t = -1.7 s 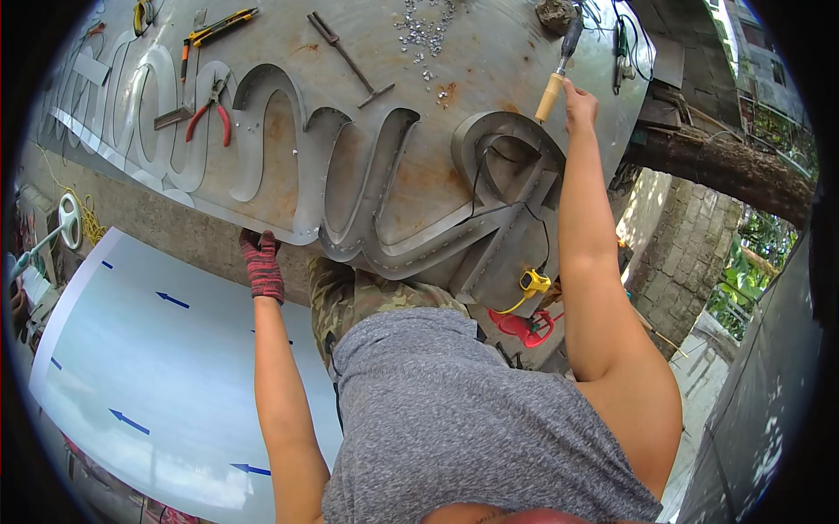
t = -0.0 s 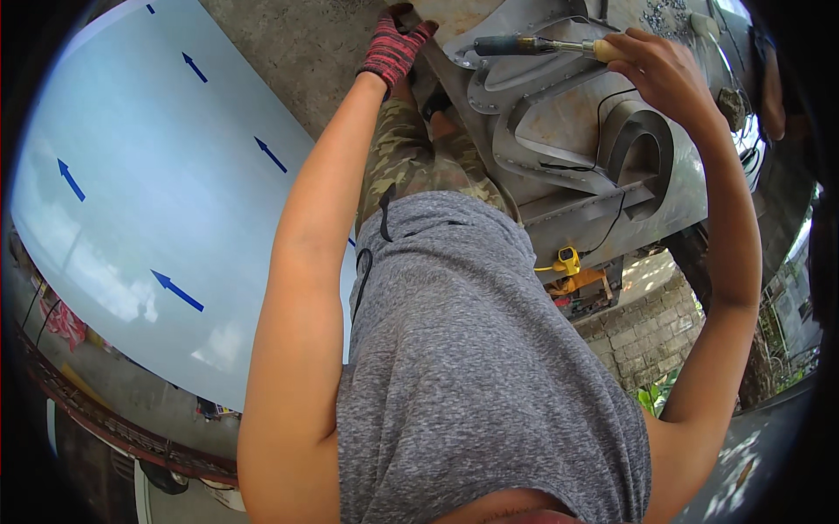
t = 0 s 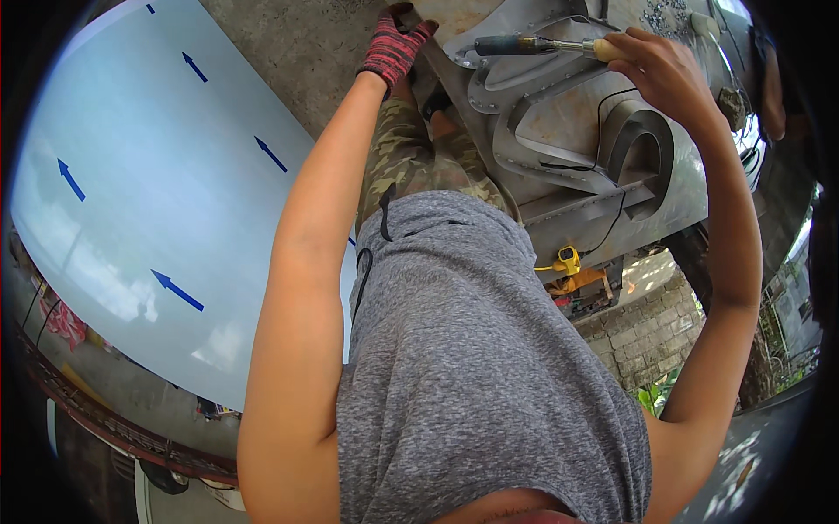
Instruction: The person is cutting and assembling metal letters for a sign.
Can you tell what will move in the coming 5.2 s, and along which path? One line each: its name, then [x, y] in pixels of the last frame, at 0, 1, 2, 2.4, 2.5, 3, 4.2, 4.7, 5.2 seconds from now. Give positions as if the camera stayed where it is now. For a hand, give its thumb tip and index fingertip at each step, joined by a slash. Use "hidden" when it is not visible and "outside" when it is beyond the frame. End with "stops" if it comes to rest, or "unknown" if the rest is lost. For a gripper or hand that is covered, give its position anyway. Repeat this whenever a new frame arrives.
right hand: [618, 61]/[611, 37] [610, 57]/[601, 35] [614, 69]/[612, 51] [621, 67]/[619, 51] [621, 68]/[618, 52] [617, 65]/[616, 49] [618, 59]/[621, 54] [626, 57]/[612, 36] [621, 53]/[612, 37]

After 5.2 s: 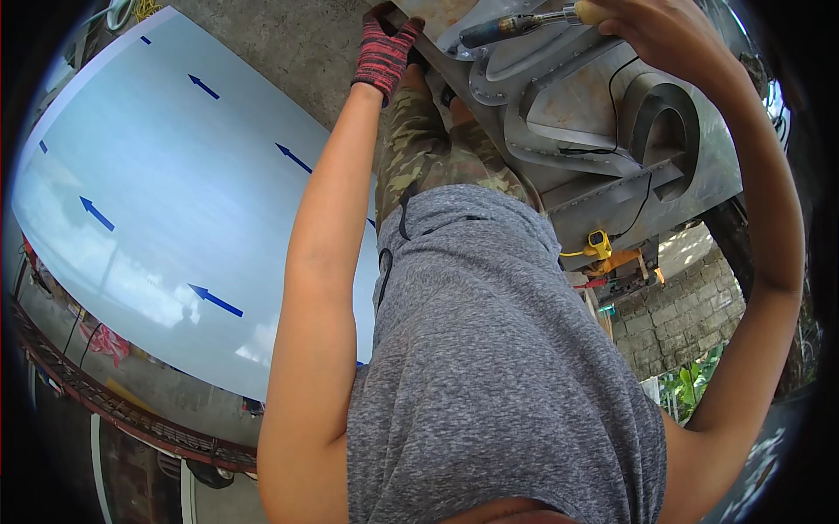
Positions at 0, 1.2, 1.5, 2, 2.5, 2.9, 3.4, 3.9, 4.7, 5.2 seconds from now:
soldering iron with wooden handle: [532, 21] [531, 24] [529, 24] [544, 45] [540, 48] [540, 44] [536, 46] stops
right hand: [621, 26]/[610, 9] [627, 33]/[617, 15] [627, 35]/[621, 19] [618, 70]/[617, 49] [616, 76]/[611, 49] [612, 71]/[612, 50] [607, 75]/[609, 56] [604, 88]/[608, 71] [613, 85]/[612, 59] [609, 82]/[609, 57]

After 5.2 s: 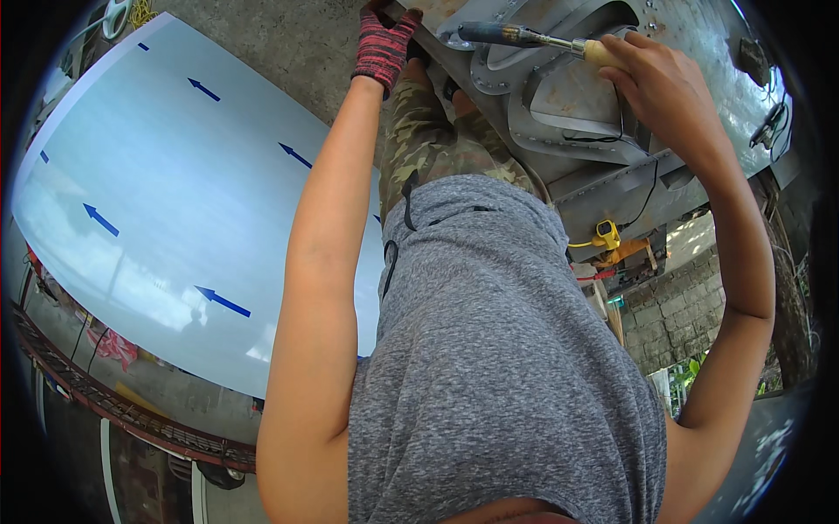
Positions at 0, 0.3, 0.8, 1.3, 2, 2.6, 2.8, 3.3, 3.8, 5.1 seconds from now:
soldering iron with wooden handle: [535, 38] [534, 40] [535, 40] [538, 34] [578, 18] [763, 125] [756, 115] [745, 92] [735, 82] hidden
long sheet metal strip: [406, 16] [406, 16] [404, 16] [406, 16] [407, 19] outside outside outside outside outside
left hand: [416, 13]/outside [415, 13]/outside [411, 13]/[381, 0] [413, 13]/[382, 0] [419, 16]/[385, 1] [390, 18]/[365, 6] [382, 17]/[362, 6] [340, 73]/[324, 61] [348, 83]/[328, 67] [414, 5]/outside
right hand: [612, 67]/[610, 43] [610, 70]/[608, 47] [609, 68]/[611, 49] [617, 61]/[610, 33] [652, 68]/[653, 42] [733, 145]/[732, 142] [731, 121]/[728, 123] [721, 91]/[714, 96] [707, 80]/[709, 90] [460, 196]/[476, 187]

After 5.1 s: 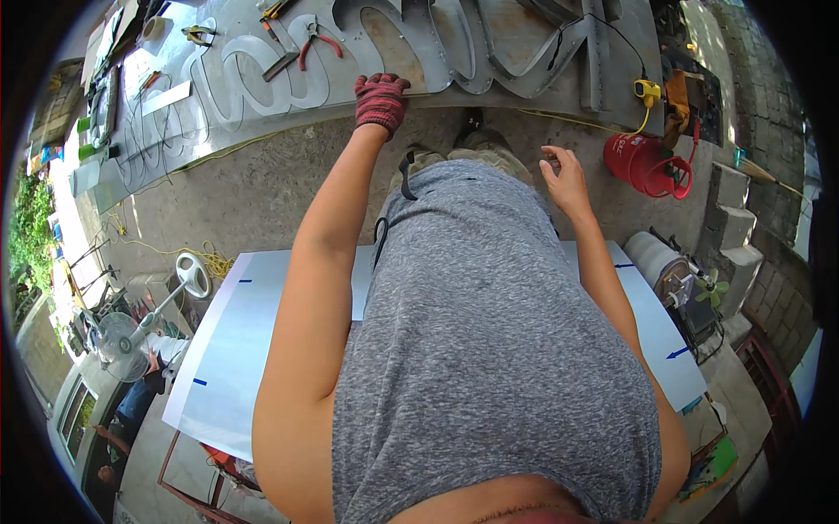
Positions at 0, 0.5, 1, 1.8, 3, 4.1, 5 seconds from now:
long sheet metal strip: [315, 107] [312, 113] [281, 118] [281, 118] [281, 118] [280, 127] [251, 123]
left hand: [402, 97]/[406, 84] [393, 110]/[391, 89] [359, 169]/[356, 166] [420, 175]/[411, 172] [311, 215]/[312, 213] [219, 152]/[219, 147] [220, 90]/[223, 85]
right hand: [542, 162]/[544, 149] [540, 198]/[543, 193] [534, 194]/[535, 192] [574, 185]/[571, 185] [464, 152]/[464, 146] [365, 99]/[368, 93] [332, 117]/[340, 111]

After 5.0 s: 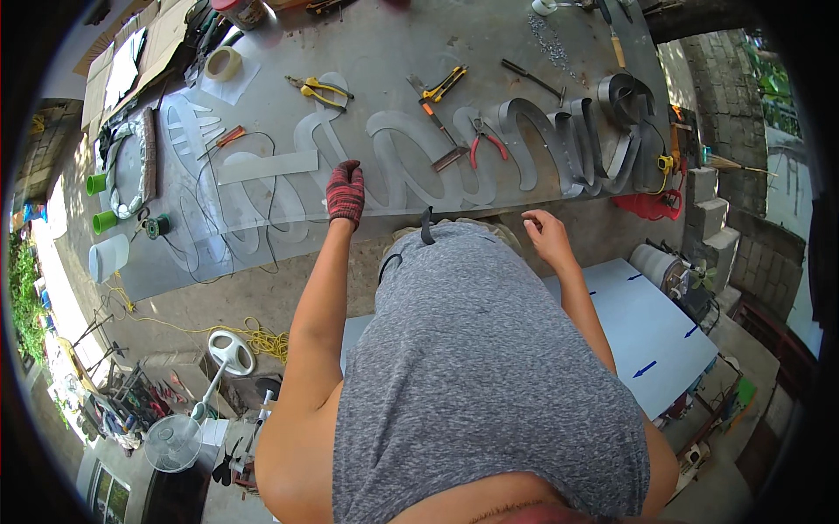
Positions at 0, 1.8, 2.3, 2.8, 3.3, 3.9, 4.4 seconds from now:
T-handle metal bending tool: [535, 80] [486, 230] [545, 282] [581, 278] [587, 263] [590, 211] [584, 205]
long sheet metal strip: [406, 212] [461, 201] [461, 201] [461, 201] [461, 201] [475, 208] [473, 209]
left hand: [357, 169]/[355, 163] [481, 242]/[486, 223] [534, 294]/[520, 282] [576, 279]/[572, 271] [577, 258]/[574, 252] [538, 206]/[539, 189] [535, 200]/[536, 194]
right hand: [527, 222]/[526, 216] [517, 254]/[520, 253] [595, 311]/[585, 289] [626, 297]/[618, 292] [624, 288]/[626, 266] [624, 222]/[621, 218] [614, 204]/[611, 213]

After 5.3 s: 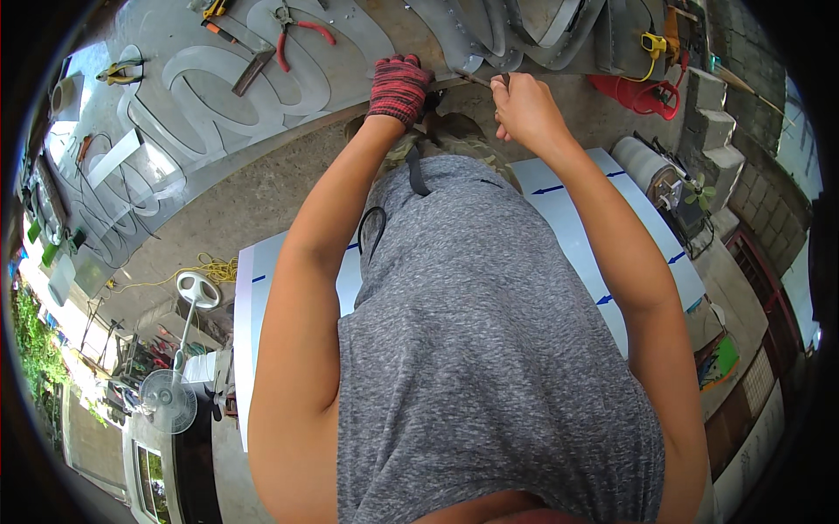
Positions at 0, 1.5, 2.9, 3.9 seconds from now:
long sheet metal strip: [334, 109] [344, 87] [345, 76] [350, 58]
left hand: [421, 83]/[426, 76] [429, 72]/[439, 62] [418, 70]/[444, 53] [428, 65]/[442, 58]

